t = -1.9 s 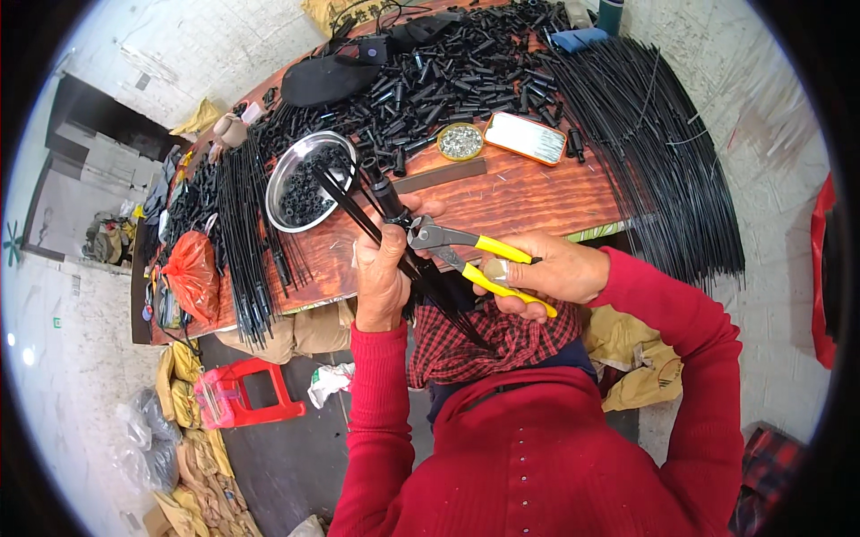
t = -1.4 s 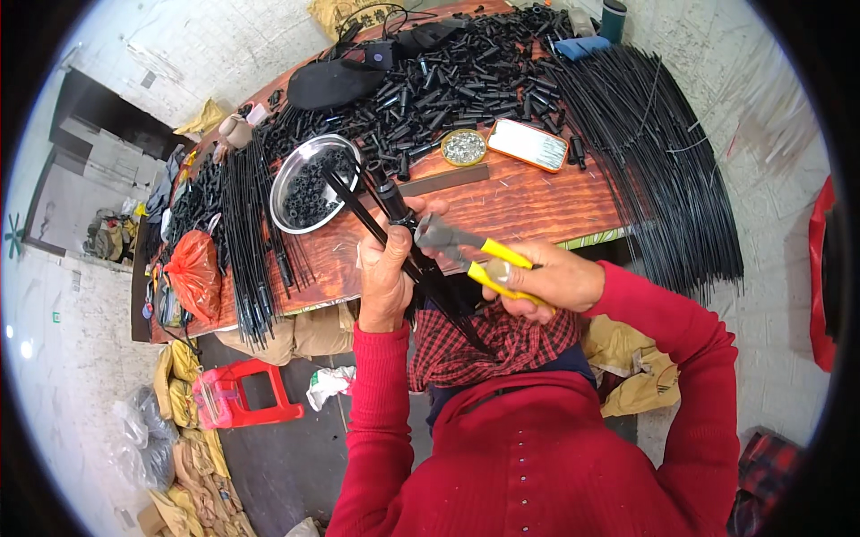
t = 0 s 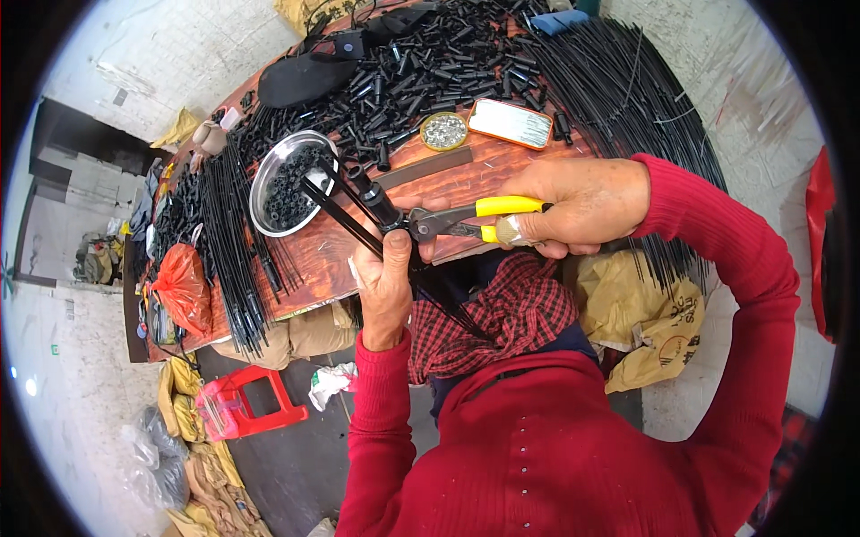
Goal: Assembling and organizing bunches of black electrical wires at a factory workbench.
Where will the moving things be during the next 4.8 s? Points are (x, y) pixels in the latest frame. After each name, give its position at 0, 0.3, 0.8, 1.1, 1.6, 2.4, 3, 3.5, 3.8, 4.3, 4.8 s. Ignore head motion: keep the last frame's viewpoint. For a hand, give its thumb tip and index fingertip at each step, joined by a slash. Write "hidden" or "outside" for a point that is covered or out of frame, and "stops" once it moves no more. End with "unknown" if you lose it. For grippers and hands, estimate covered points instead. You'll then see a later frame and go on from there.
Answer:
yellow-handled cutting pliers: (473, 220) (462, 220) (441, 244) (444, 242) (447, 242) (483, 165) (441, 134) (440, 131) (450, 109) (445, 147) (458, 197)
bunch of black wire ribs: (396, 250) (399, 249) (378, 259) (380, 259) (379, 261) (369, 252) (358, 236) (362, 233) (371, 231) (397, 234) (409, 243)
left hand: (398, 226)/(416, 202) (393, 219)/(405, 198) (349, 235)/(370, 196) (351, 234)/(373, 196) (352, 236)/(375, 200) (336, 227)/(356, 199) (332, 219)/(354, 195) (333, 214)/(356, 191) (347, 205)/(371, 185) (405, 207)/(408, 180) (433, 213)/(424, 198)
right hand: (508, 235)/(510, 242) (498, 237)/(503, 239) (460, 262)/(457, 272) (461, 259)/(460, 267) (473, 258)/(457, 260) (486, 192)/(495, 182) (463, 134)/(467, 132) (458, 136)/(461, 128) (450, 128)/(455, 119) (441, 193)/(442, 194) (462, 221)/(453, 194)

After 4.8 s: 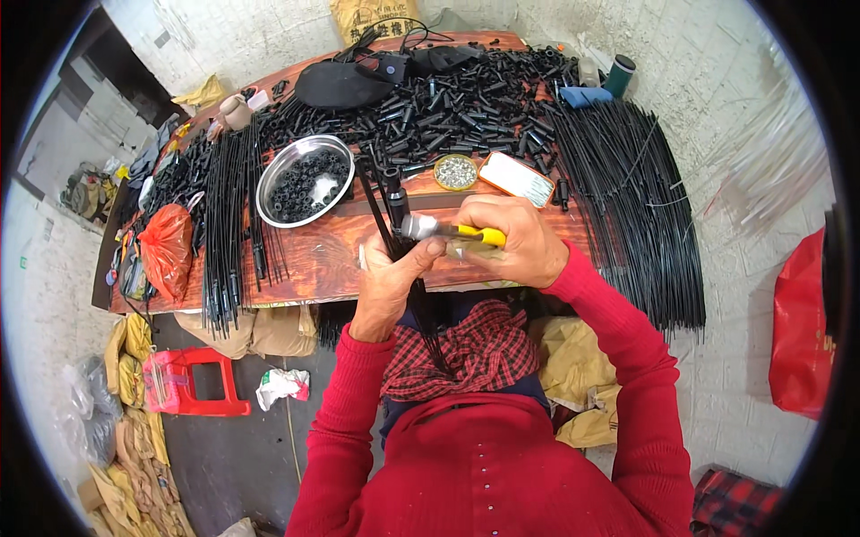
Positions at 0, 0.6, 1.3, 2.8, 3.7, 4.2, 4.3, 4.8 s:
yellow-handled cutting pliers: (461, 232) (465, 229) (471, 193) (468, 198) (485, 241) (487, 235) (487, 231) (461, 229)
left hand: (436, 240)/(429, 226) (435, 244)/(427, 224) (431, 236)/(434, 206) (436, 235)/(437, 208) (425, 233)/(438, 212) (429, 228)/(437, 215) (430, 226)/(436, 212) (408, 214)/(417, 196)
right hand: (459, 254)/(457, 228) (456, 248)/(459, 228) (448, 221)/(436, 221) (445, 224)/(439, 210) (489, 258)/(491, 269) (487, 250)/(471, 246) (487, 251)/(471, 243) (470, 239)/(472, 222)

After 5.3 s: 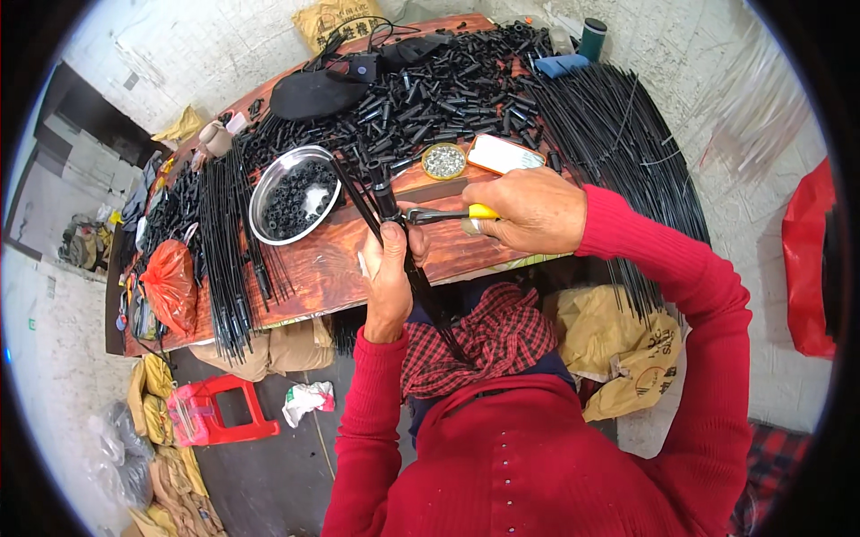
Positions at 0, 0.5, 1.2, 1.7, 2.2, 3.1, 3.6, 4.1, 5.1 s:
yellow-handled cutting pliers: (466, 213) (463, 216) (481, 228) (493, 231) stops
bunch of black wire ribs: (402, 258) (401, 258) (385, 277) (266, 353) (312, 352) (360, 358) (578, 340) (536, 284) (450, 258)
left hand: (387, 223)/(413, 211) (377, 221)/(417, 208) (366, 262)/(398, 251) (173, 348)/(201, 315) (226, 324)/(256, 307) (219, 367)/(236, 359) (433, 334)/(454, 334) (484, 337)/(495, 332) (433, 342)/(446, 354)
right hand: (482, 226)/(484, 214) (464, 232)/(478, 239) (492, 242)/(495, 228) (489, 324)/(482, 316) (458, 359)/(453, 351) (467, 369)/(457, 344) (674, 341)/(630, 350) (537, 271)/(530, 298) (427, 267)/(422, 275)

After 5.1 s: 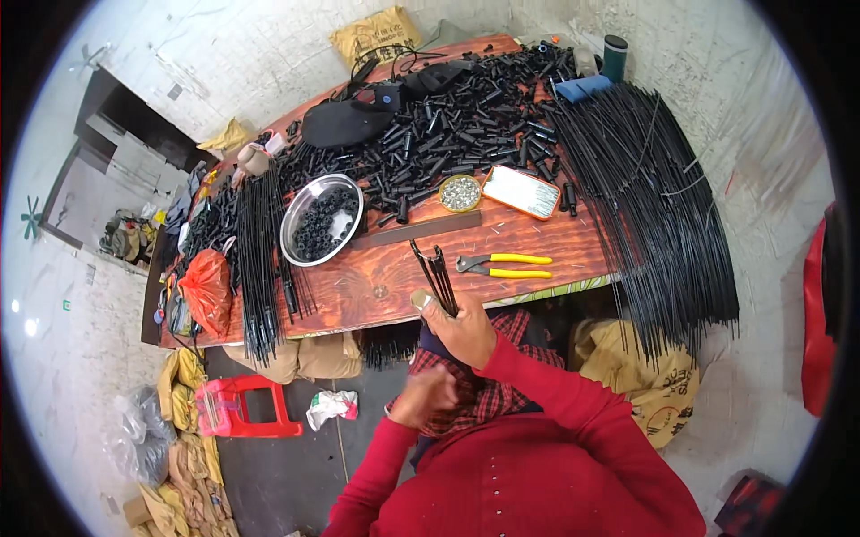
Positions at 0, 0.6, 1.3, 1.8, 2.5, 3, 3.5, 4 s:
bunch of black wire ribs: (443, 295) (424, 342) (420, 310) (430, 308) (423, 332) (430, 322) (430, 319) (430, 327)
left hand: (439, 367)/(451, 379) (418, 339)/(375, 278) (410, 303)/(369, 235) (418, 296)/(379, 230) (423, 302)/(372, 233) (427, 286)/(375, 242) (407, 281)/(397, 241) (392, 266)/(413, 261)
right hand: (418, 303)/(417, 309) (402, 339)/(414, 345) (403, 314)/(410, 325) (408, 311)/(416, 319) (439, 284)/(424, 273) (436, 256)/(422, 250) (445, 260)/(434, 256) (456, 263)/(433, 253)

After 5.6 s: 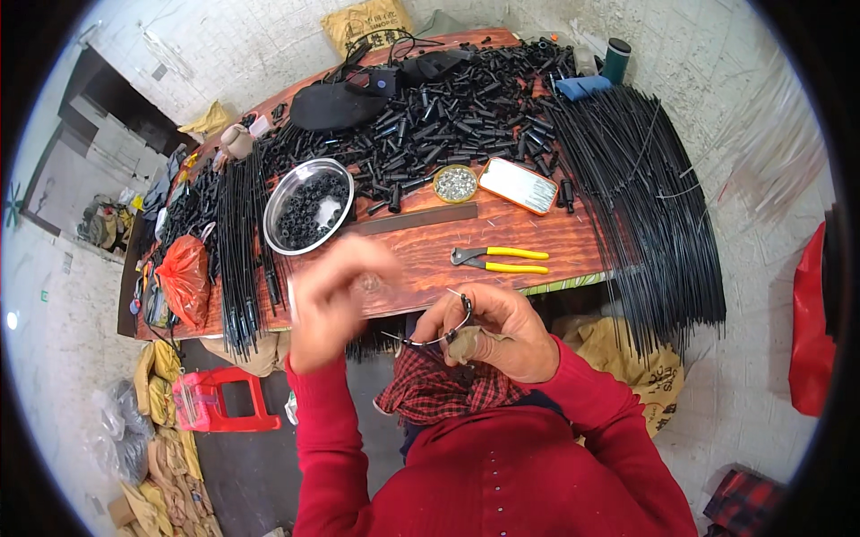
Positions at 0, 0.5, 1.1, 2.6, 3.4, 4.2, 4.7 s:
bunch of black wire ribs: (446, 342) (450, 324) (463, 319) (478, 314) (457, 312) (423, 315) (426, 315)
small black notched plastic cap: hidden hidden hidden hidden (356, 181) (376, 235) (377, 241)
left hand: (386, 284)/(395, 270) (407, 202)/(395, 199) (407, 171)/(403, 177) (376, 171)/(375, 164) (346, 183)/(355, 173) (362, 224)/(389, 220) (362, 226)/(385, 225)
right hand: (460, 345)/(456, 337) (472, 322)/(461, 323) (483, 319)/(465, 315) (495, 308)/(486, 310) (468, 291)/(469, 293) (424, 280)/(414, 277) (421, 281)/(405, 280)

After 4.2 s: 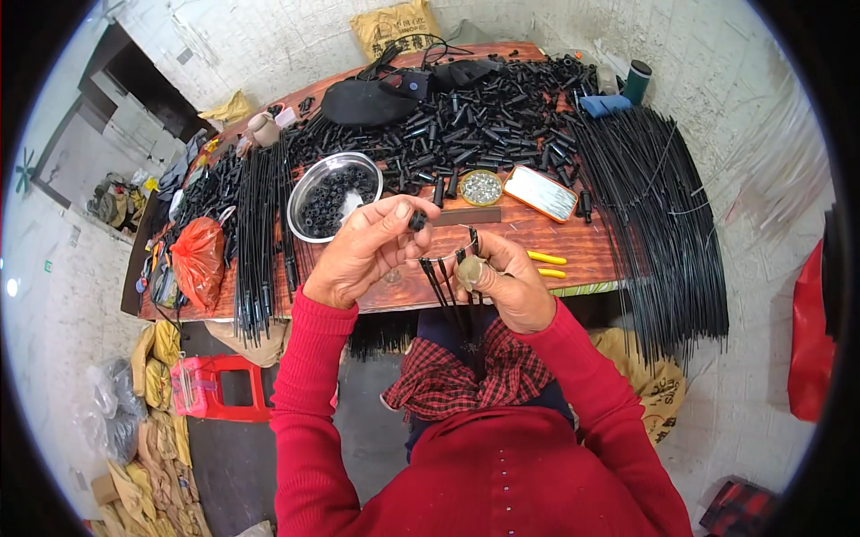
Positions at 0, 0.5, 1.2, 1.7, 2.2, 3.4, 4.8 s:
small black notched plastic cap: (418, 220) (422, 224) (433, 239) (431, 223) (433, 222) (438, 237) (443, 241)
left hand: (407, 208)/(430, 208) (411, 208)/(429, 211) (430, 215)/(445, 218) (419, 209)/(441, 203) (424, 224)/(447, 201) (426, 223)/(438, 220) (439, 264)/(445, 222)

